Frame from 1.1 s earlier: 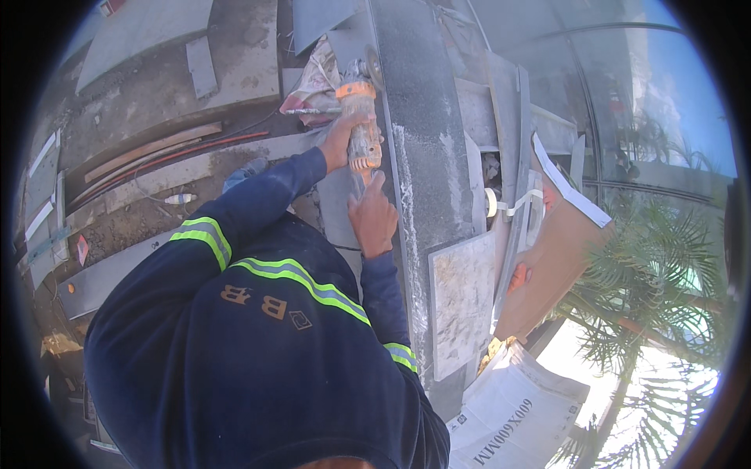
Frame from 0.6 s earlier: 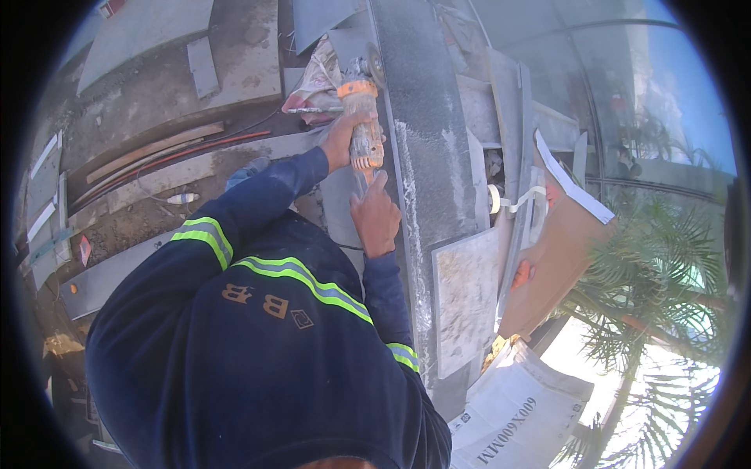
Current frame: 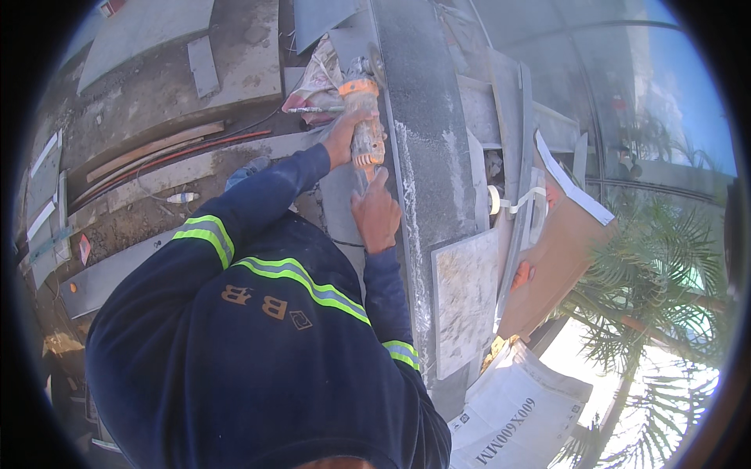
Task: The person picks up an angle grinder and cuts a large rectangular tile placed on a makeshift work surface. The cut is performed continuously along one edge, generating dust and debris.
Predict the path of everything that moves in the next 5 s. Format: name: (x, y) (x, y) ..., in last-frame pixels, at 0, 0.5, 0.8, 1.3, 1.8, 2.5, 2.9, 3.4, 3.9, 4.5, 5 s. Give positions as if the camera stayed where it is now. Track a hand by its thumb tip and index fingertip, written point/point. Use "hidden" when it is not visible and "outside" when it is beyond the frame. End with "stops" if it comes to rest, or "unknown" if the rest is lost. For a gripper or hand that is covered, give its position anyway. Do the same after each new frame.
orange and gray angle grinder: (364, 115) (363, 118) (362, 123) (364, 118) (362, 125) (363, 119) (363, 122) (362, 131) (364, 122) (364, 125) (363, 129)
left hand: (372, 114)/(375, 118) (372, 117)/(375, 120) (371, 123)/(374, 126) (372, 115)/(376, 120) (371, 124)/(375, 128) (371, 121)/(374, 124) (373, 121)/(376, 125) (372, 130)/(375, 135) (372, 121)/(378, 126) (371, 122)/(376, 126) (371, 127)/(376, 131)
right hand: (356, 195)/(385, 174) (354, 199)/(386, 177) (354, 206)/(387, 183) (356, 198)/(385, 175) (355, 207)/(386, 185) (355, 200)/(386, 178) (352, 202)/(386, 182) (352, 217)/(378, 217) (353, 203)/(377, 207) (355, 206)/(377, 208) (356, 212)/(377, 214)

